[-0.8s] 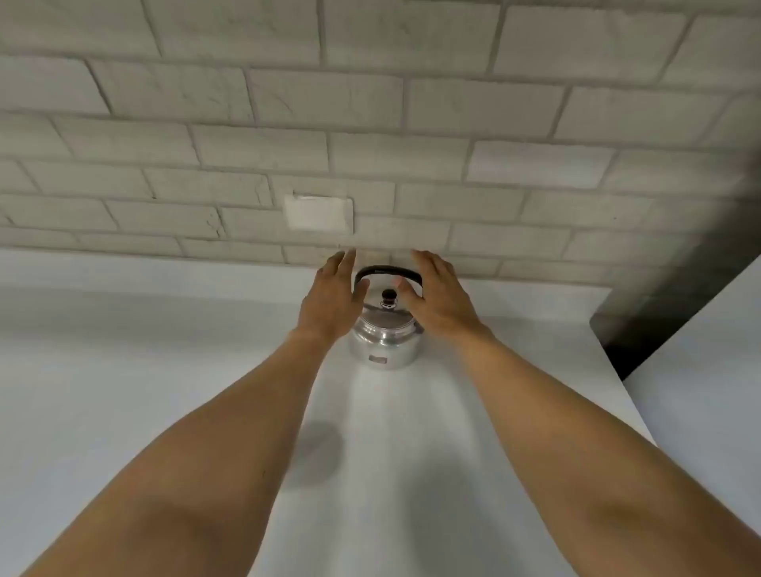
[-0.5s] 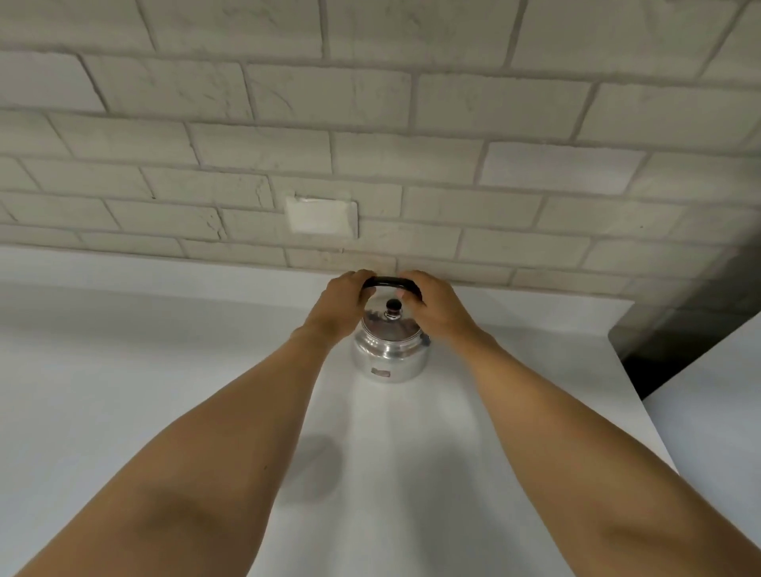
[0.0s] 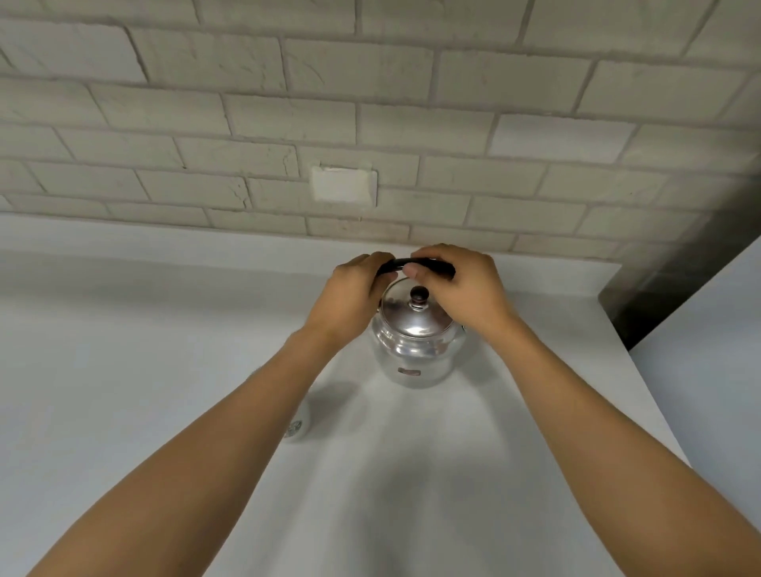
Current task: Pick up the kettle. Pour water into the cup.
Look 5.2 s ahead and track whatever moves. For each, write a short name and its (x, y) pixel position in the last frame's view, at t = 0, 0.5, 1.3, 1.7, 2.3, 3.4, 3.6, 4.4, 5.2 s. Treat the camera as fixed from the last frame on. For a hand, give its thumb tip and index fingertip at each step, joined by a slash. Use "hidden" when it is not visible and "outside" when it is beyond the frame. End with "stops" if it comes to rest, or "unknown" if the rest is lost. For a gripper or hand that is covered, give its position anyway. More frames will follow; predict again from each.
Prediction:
silver kettle with black handle: (416, 334) (404, 412) (375, 430) (374, 404) (370, 396) (371, 394) (370, 393) (365, 391) (366, 400)
left hand: (389, 272)/(390, 267) (418, 436)/(396, 364) (392, 423)/(353, 361) (376, 394)/(341, 344) (365, 381)/(340, 333) (354, 373)/(336, 329) (351, 373)/(335, 331) (341, 371)/(332, 329) (357, 383)/(334, 336)
right hand: (409, 266)/(410, 259) (414, 326)/(413, 314) (327, 348)/(327, 329) (279, 338)/(284, 310) (250, 337)/(260, 323) (234, 335)/(243, 307) (230, 334)/(242, 306) (227, 335)/(245, 306) (240, 338)/(266, 322)

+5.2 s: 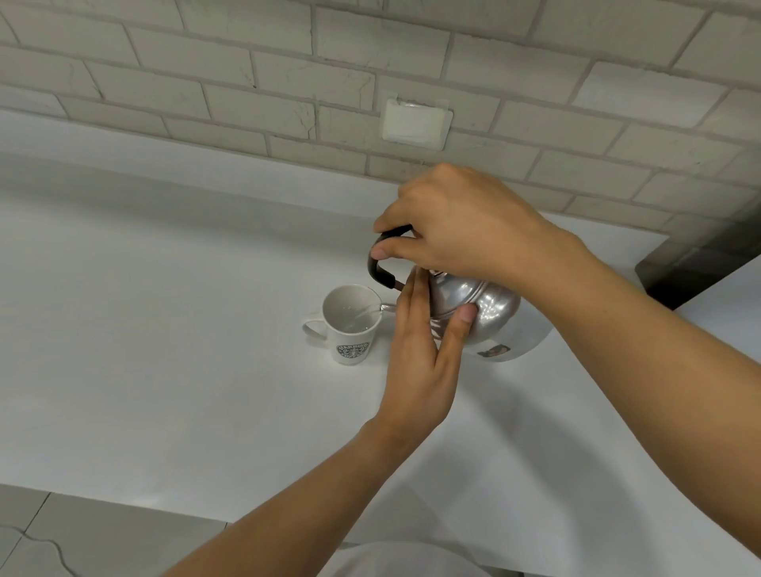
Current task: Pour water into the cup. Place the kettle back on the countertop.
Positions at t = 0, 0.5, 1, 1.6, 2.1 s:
silver kettle with black handle: (485, 307) (482, 325) (488, 307) (454, 243) (449, 240)
left hand: (463, 298)/(435, 257) (450, 301)/(425, 277) (449, 250)/(454, 237) (428, 196)/(429, 192) (428, 195)/(428, 191)
right hand: (367, 242)/(380, 234) (471, 235)/(477, 211) (509, 241)/(515, 215) (497, 209)/(491, 200) (490, 212)/(487, 201)

